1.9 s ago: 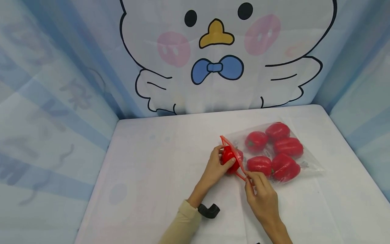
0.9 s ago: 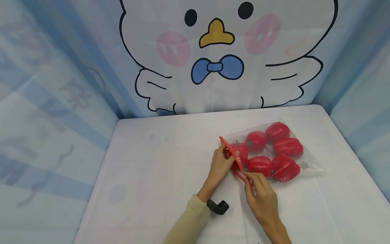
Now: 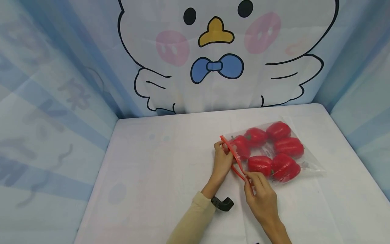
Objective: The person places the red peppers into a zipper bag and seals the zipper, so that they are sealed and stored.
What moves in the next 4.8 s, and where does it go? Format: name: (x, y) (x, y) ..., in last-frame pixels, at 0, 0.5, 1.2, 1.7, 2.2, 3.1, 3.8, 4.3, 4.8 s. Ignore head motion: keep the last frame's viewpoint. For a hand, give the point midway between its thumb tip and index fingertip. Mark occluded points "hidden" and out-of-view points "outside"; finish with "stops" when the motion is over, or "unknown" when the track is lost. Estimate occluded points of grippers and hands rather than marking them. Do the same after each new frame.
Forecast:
red pepper: (239, 148) (242, 147) (241, 148) (241, 149) (249, 151) (259, 153) stops
left hand: (231, 144) (234, 145) (228, 146) (233, 151) (243, 156) (242, 161) (235, 163) (240, 174) (240, 175)
right hand: (245, 176) (245, 176) (245, 177) (245, 178) (244, 177) (244, 177) (242, 178) (242, 179) (254, 183)

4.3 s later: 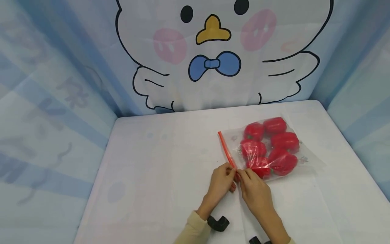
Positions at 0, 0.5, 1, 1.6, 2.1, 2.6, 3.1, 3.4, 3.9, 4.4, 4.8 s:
left hand: (238, 170) (238, 171) (244, 176) (237, 173) (237, 177) (238, 182) stops
right hand: (240, 175) (252, 179) (269, 178) (274, 176) (253, 181) (243, 184) (239, 186) (239, 186) (241, 186) (238, 183) (237, 185)

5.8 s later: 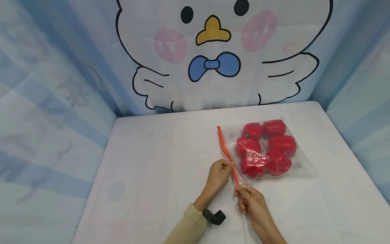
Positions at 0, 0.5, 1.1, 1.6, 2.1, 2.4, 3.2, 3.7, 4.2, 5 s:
clear zipper bag with red seal: (263, 150) (262, 150) (261, 150) (259, 150) (259, 151) (259, 151) (259, 151) (254, 153) (252, 153) (235, 153)
red pepper: (249, 148) (249, 148) (249, 148) (249, 148) (249, 148) (249, 148) (249, 148) (240, 150) (239, 149) (222, 146)
left hand: (234, 165) (230, 156) (226, 145) (222, 137) (220, 133) (219, 131) (220, 131) (216, 129) (221, 152) (206, 161)
right hand: (237, 186) (236, 187) (235, 188) (234, 189) (234, 189) (234, 189) (234, 186) (228, 188) (258, 184) (262, 166)

